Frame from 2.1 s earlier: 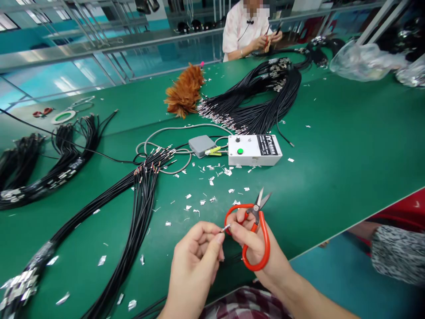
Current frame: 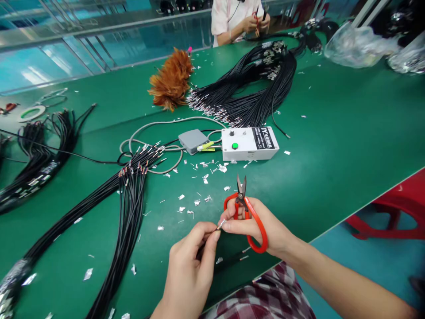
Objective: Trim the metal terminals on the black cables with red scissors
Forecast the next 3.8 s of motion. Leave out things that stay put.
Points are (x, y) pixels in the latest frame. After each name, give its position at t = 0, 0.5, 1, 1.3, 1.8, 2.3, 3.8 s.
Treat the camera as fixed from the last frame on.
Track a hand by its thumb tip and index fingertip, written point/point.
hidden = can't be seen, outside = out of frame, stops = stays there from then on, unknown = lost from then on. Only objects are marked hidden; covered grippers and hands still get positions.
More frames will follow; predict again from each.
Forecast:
red-handled scissors: (244, 206) (248, 217) (250, 216) (246, 222) (244, 207) (245, 244) (242, 245)
black cable with metal tip: (218, 228) (219, 226) (215, 227) (224, 236) (225, 240) (217, 231) (216, 236)
left hand: (218, 235)/(222, 240) (218, 234)/(222, 237) (216, 228)/(220, 241) (224, 232)/(228, 247) (225, 238)/(229, 251) (219, 230)/(221, 240) (216, 236)/(222, 248)
right hand: (222, 229)/(232, 218) (224, 227)/(236, 220) (227, 225)/(233, 220) (232, 230)/(235, 226) (231, 235)/(238, 227) (228, 262)/(258, 250) (226, 263)/(252, 250)

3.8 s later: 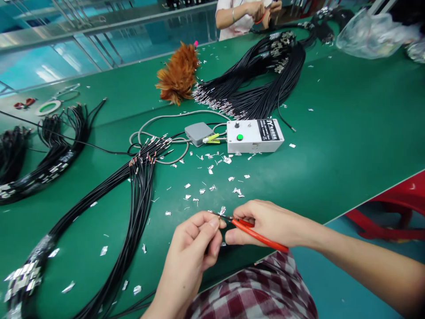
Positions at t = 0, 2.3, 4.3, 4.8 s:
red-handled scissors: (244, 228) (250, 235) (242, 225) (239, 224)
black cable with metal tip: (220, 217) (231, 238) (234, 275) (230, 261)
left hand: (220, 217)/(225, 228) (243, 238)/(232, 255) (226, 280)/(234, 272) unknown
right hand: (228, 242)/(254, 233) (249, 240)/(247, 236) (243, 279)/(243, 249) (236, 265)/(236, 246)

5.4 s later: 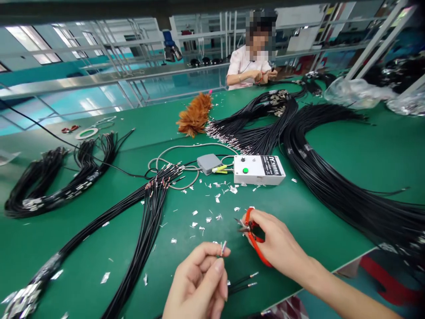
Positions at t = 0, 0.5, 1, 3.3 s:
red-handled scissors: (252, 235) (266, 243) (264, 225) (270, 269)
black cable with metal tip: (222, 253) (225, 253) (232, 262) (231, 259)
left hand: (226, 254)/(227, 255) (228, 254)/(226, 240) (233, 259)/(225, 243) (228, 266)/(231, 268)
right hand: (246, 232)/(252, 235) (238, 248)/(251, 248) (235, 238)/(253, 236) (247, 256)/(256, 264)

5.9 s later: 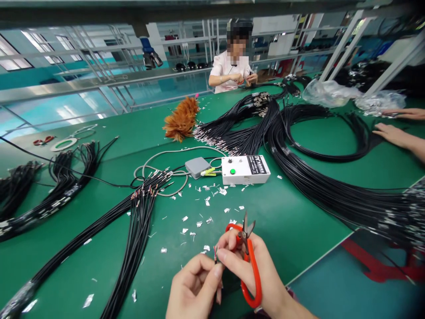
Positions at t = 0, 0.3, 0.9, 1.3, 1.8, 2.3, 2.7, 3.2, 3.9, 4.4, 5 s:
red-handled scissors: (247, 247) (246, 251) (244, 270) (249, 266) (246, 277) (225, 268) (224, 268) (225, 270) (226, 268) (229, 268) (233, 263)
black cable with metal tip: (216, 261) (216, 262) (213, 264) (217, 267) (212, 277) (200, 283) (200, 284) (201, 284) (202, 283) (204, 284) (205, 281)
left hand: (225, 262)/(218, 286) (223, 263)/(218, 286) (217, 263)/(213, 242) (222, 263)/(215, 252) (213, 257)/(211, 261) (201, 256)/(204, 261) (202, 258)/(206, 262) (202, 258)/(205, 264) (204, 256)/(208, 267) (206, 256)/(210, 269) (210, 257)/(212, 268)
right hand: (218, 251)/(233, 253) (216, 255)/(232, 255) (218, 261)/(230, 268) (222, 261)/(235, 266) (223, 268)/(232, 273) (211, 275)/(231, 273) (210, 274)/(232, 273) (212, 271)/(234, 276) (211, 276)/(237, 272) (216, 277)/(240, 272) (219, 276)/(244, 271)

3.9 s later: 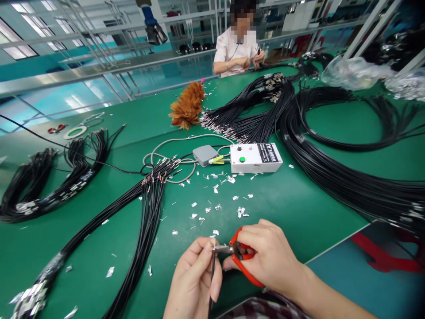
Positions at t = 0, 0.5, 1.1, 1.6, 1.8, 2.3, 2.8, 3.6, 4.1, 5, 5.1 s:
red-handled scissors: (236, 252) (239, 252) (243, 248) (276, 214) (275, 215) (268, 226) (263, 233) (256, 229) (248, 239) (254, 252) (243, 263)
black cable with metal tip: (213, 264) (215, 265) (216, 262) (172, 253) (157, 250) hidden hidden hidden hidden hidden hidden
black cable with metal tip: hidden hidden hidden (222, 277) (222, 277) (242, 261) (233, 249) (228, 251) (222, 248) stops
right hand: (221, 258)/(246, 255) (226, 259)/(250, 256) (229, 258)/(254, 255) (267, 204)/(266, 224) (267, 207)/(266, 226) (254, 227)/(262, 240) (242, 237)/(246, 243) (236, 237)/(239, 240) (225, 248)/(230, 249) (235, 247)/(241, 251) (236, 247)/(234, 255)

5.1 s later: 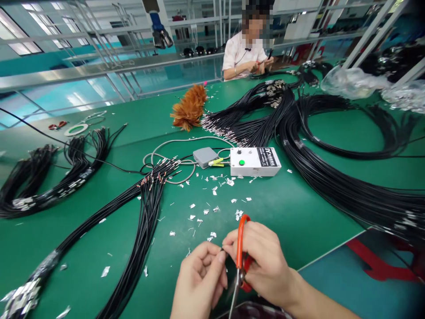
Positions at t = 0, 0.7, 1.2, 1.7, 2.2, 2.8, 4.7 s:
red-handled scissors: (240, 266) (236, 246) (235, 247) (233, 245) (228, 248) (238, 229) hidden
black cable with metal tip: (222, 251) (208, 249) (209, 251) (201, 258) (201, 263) (211, 256) hidden
left hand: (228, 250)/(225, 266) (214, 245)/(215, 241) (216, 247)/(215, 249) (207, 248)/(207, 239) (208, 253)/(210, 246) (217, 261)/(219, 258) unknown
right hand: (233, 250)/(231, 258) (227, 245)/(242, 246) (233, 240)/(247, 249) (224, 246)/(241, 247) (222, 245)/(237, 248) (220, 248)/(233, 242) unknown

